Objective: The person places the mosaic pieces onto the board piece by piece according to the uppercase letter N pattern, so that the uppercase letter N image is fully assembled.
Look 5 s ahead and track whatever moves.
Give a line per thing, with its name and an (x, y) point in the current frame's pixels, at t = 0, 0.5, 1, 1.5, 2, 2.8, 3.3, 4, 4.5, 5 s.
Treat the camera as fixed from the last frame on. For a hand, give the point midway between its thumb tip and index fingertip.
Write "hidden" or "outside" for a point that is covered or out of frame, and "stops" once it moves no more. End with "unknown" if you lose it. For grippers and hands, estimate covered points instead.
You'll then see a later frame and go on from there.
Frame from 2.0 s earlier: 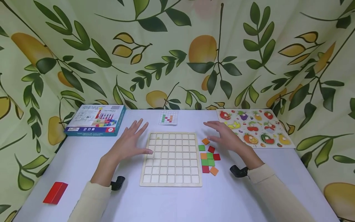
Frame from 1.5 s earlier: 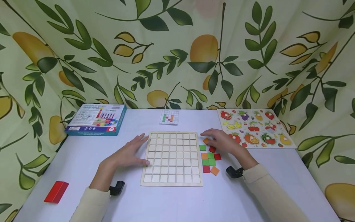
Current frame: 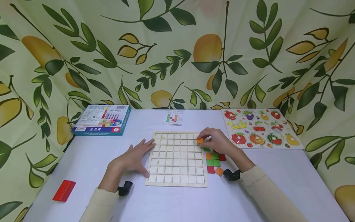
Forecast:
orange square mosaic tile: (200, 141) (186, 148) stops
right hand: (200, 144) (187, 150) (184, 151) (183, 151) (184, 151) (184, 151) (185, 151) (205, 145) (211, 158) (211, 160)

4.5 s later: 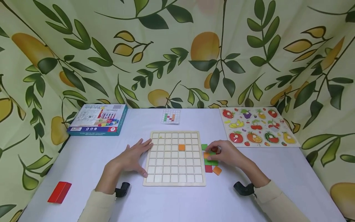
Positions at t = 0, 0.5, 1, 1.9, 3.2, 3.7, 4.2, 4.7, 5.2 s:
orange square mosaic tile: (206, 155) (207, 156) (208, 157) (204, 153) (181, 155) stops
right hand: (209, 157) (208, 159) (207, 160) (205, 155) (182, 158) (182, 158) (182, 158) (182, 159) (186, 153)

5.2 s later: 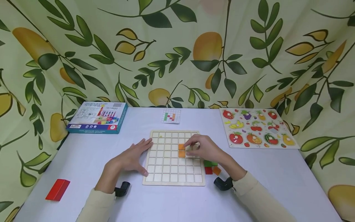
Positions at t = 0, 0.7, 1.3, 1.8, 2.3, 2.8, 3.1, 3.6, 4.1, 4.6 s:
orange square mosaic tile: (216, 171) (216, 171) (216, 171) (217, 171) (218, 171) (215, 160) (203, 155) (193, 158) (185, 161) (183, 162)
right hand: (186, 153) (215, 164) (220, 175) (218, 175) (219, 174) (217, 163) (204, 159) (194, 161) (187, 165) (185, 165)

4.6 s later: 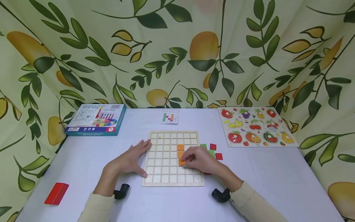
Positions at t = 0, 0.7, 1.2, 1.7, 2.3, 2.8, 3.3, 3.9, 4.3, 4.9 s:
right hand: (183, 166) (182, 166) (182, 166) (182, 166) (200, 158) (212, 152) stops

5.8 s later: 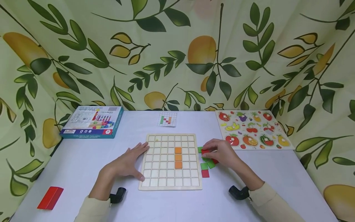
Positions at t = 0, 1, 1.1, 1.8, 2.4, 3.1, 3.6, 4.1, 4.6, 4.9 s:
red square mosaic tile: (205, 152) (180, 167) (179, 168) (178, 172) stops
right hand: (204, 154) (181, 170) (180, 171) (180, 177) (180, 177) (180, 178) (181, 176) (194, 163) (214, 160) (218, 163)

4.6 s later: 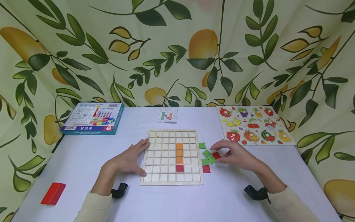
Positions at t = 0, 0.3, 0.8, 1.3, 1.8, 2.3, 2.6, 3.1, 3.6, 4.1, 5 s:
red square mosaic tile: (216, 155) (216, 155) (217, 155) (217, 157) (213, 151) (197, 154) (185, 157) (174, 159) (172, 160) stops
right hand: (215, 157) (218, 160) (218, 158) (219, 158) (215, 155) (198, 158) (186, 160) (175, 162) (172, 164) stops

